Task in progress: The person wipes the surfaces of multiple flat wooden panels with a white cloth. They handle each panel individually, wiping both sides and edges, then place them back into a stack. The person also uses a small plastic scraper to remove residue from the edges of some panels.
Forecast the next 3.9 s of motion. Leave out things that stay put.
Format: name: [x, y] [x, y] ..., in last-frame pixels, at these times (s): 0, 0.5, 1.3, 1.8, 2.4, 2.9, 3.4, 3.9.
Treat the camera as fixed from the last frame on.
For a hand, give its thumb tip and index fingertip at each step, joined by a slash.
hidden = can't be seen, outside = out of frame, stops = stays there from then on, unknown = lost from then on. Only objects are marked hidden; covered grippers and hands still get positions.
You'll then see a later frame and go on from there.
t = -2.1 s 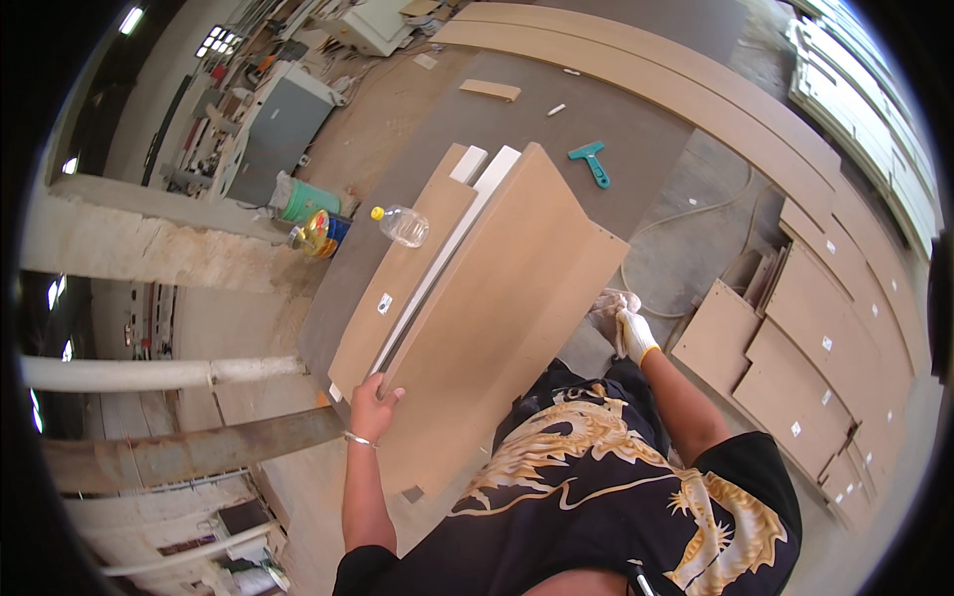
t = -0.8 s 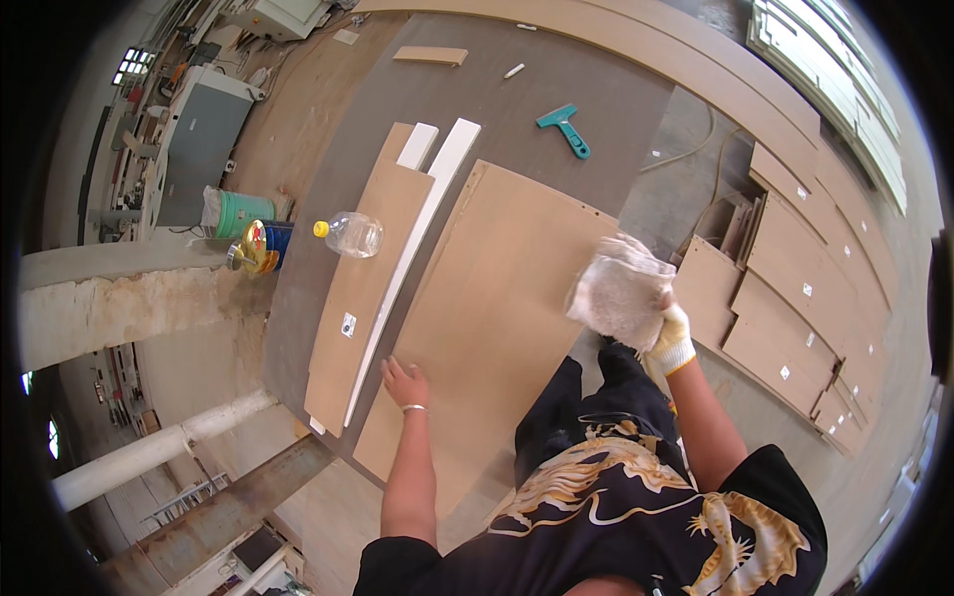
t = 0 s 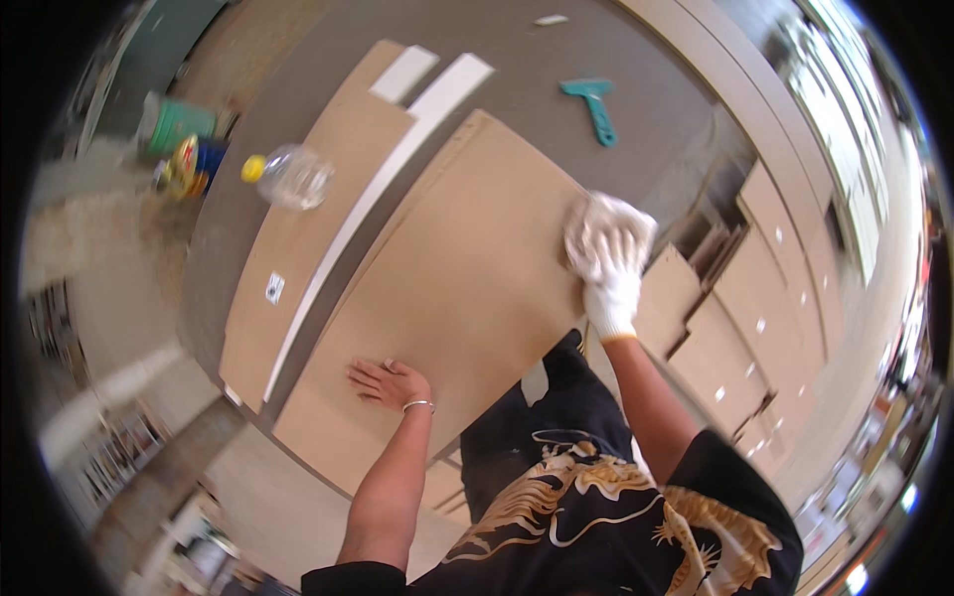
white wiping cloth: [607, 231] [480, 110] [480, 334] [631, 206] [296, 353] [400, 473] [502, 339] [460, 400]
left hand: [386, 361]/[352, 361] [402, 358]/[364, 359] [386, 356]/[352, 356] [403, 344]/[367, 344] [432, 324]/[402, 306] [397, 300]/[377, 293] [532, 440]/[512, 432] [420, 423]/[393, 411]
right hand: [599, 249]/[603, 220] [475, 148]/[466, 125] [510, 350]/[493, 342] [616, 247]/[598, 213] [315, 376]/[290, 377] [407, 489]/[403, 495] [520, 376]/[502, 385] [466, 426]/[456, 422]

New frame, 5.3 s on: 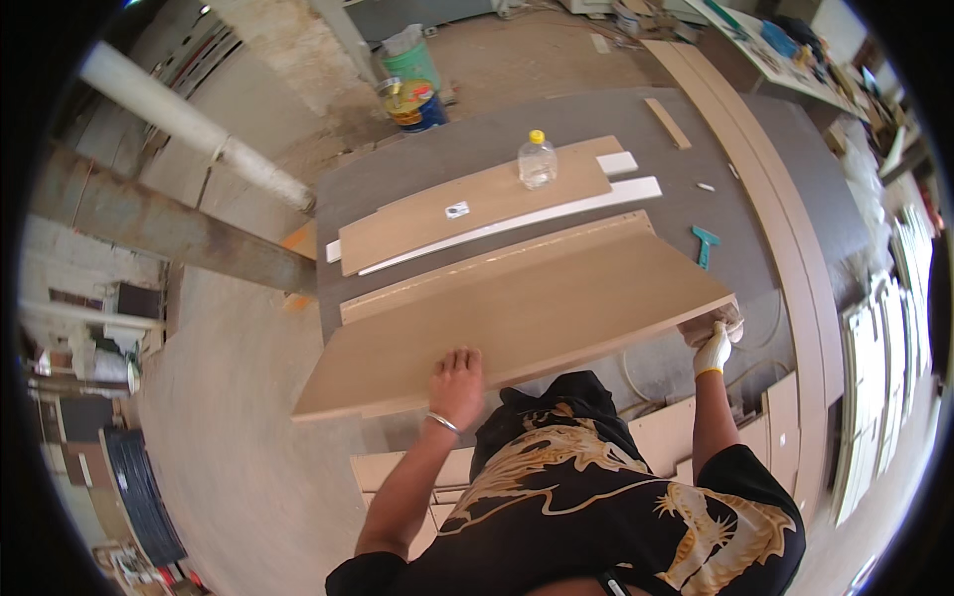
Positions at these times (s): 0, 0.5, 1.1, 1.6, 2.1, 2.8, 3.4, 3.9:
large light-brown wooden panel: [525, 320] [501, 316] [476, 445] [457, 534] [449, 524] [439, 522] [436, 535] [447, 541]
white wiping cloth: [711, 323] [650, 314] stops
left hand: [474, 375]/[478, 352] [467, 342]/[456, 340] [459, 524]/[450, 544] [451, 576]/[466, 576] [462, 554]/[471, 552] [569, 501]/[582, 491] [563, 498]/[571, 488] [532, 449]/[533, 446]
right hand: [718, 318]/[713, 313] [677, 252]/[686, 231] [483, 360]/[470, 376] [498, 495]/[491, 486] [466, 486]/[464, 478] [475, 487]/[461, 465] [511, 495]/[504, 489] [577, 424]/[559, 416]

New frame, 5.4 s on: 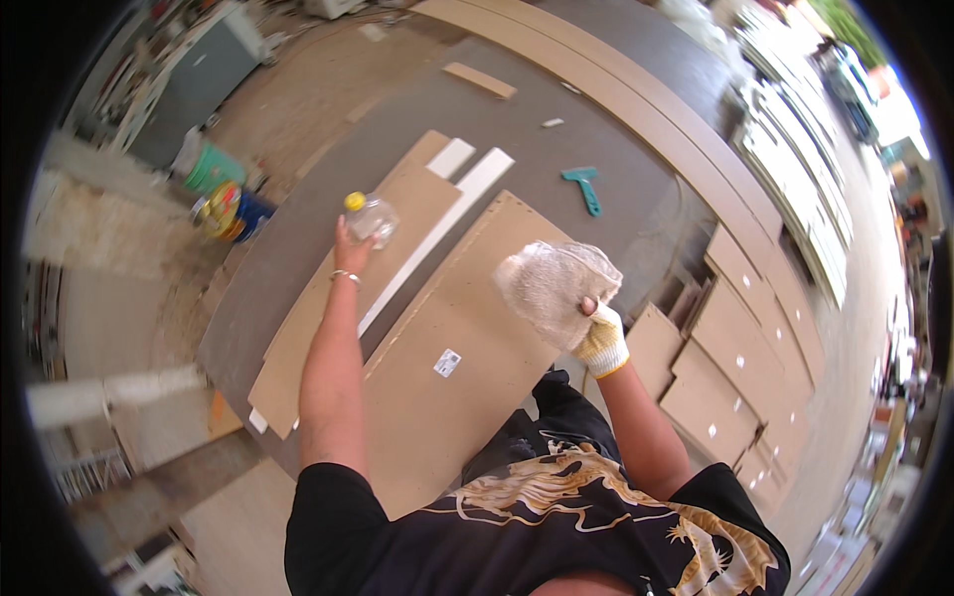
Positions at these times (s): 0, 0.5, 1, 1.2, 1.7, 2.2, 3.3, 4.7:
white wiping cloth: [555, 291] [565, 293] [544, 263] [511, 255] [595, 283] [516, 268] [499, 185] [408, 542]
clear plastic bottle with yellow cap: [370, 221] [437, 232] [478, 244] [455, 256] [361, 233] stops
left hand: [378, 238]/[346, 217] [407, 241]/[402, 218] [438, 252]/[450, 237] [421, 267]/[431, 247] [360, 256]/[333, 240] [420, 421]/[391, 416] [450, 425]/[416, 416] [454, 382]/[434, 373]
right hand: [580, 301]/[563, 271] [552, 307]/[549, 295] [552, 268]/[531, 264] [528, 262]/[505, 258] [601, 296]/[593, 287] [512, 304]/[501, 283] [499, 213]/[489, 191] [417, 528]/[408, 532]

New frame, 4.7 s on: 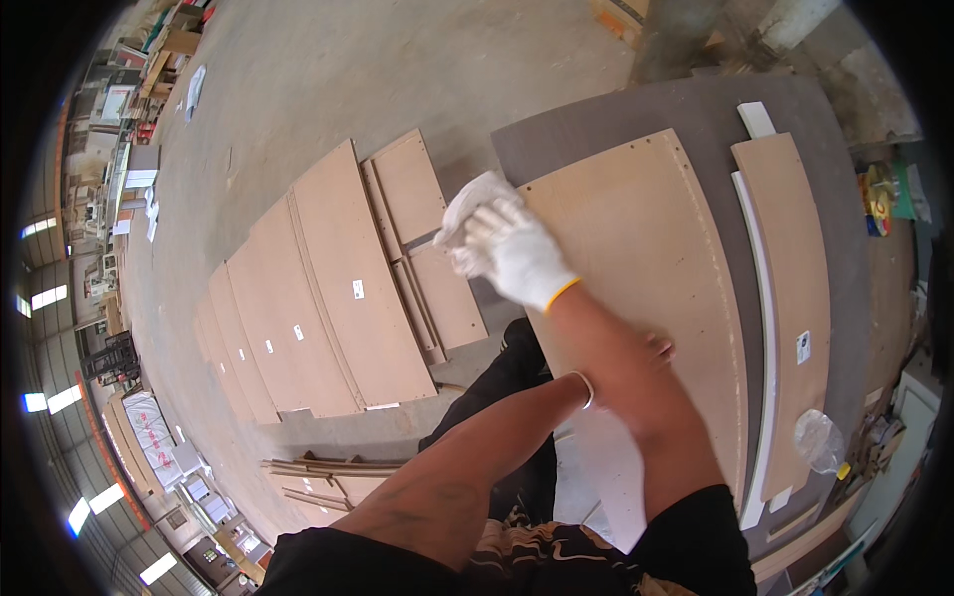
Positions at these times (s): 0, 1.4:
white wiping cloth: [474, 219] [519, 345]
left hand: [640, 387]/[662, 370] [573, 311]/[610, 309]
right hand: [486, 236]/[482, 212] [518, 369]/[532, 346]

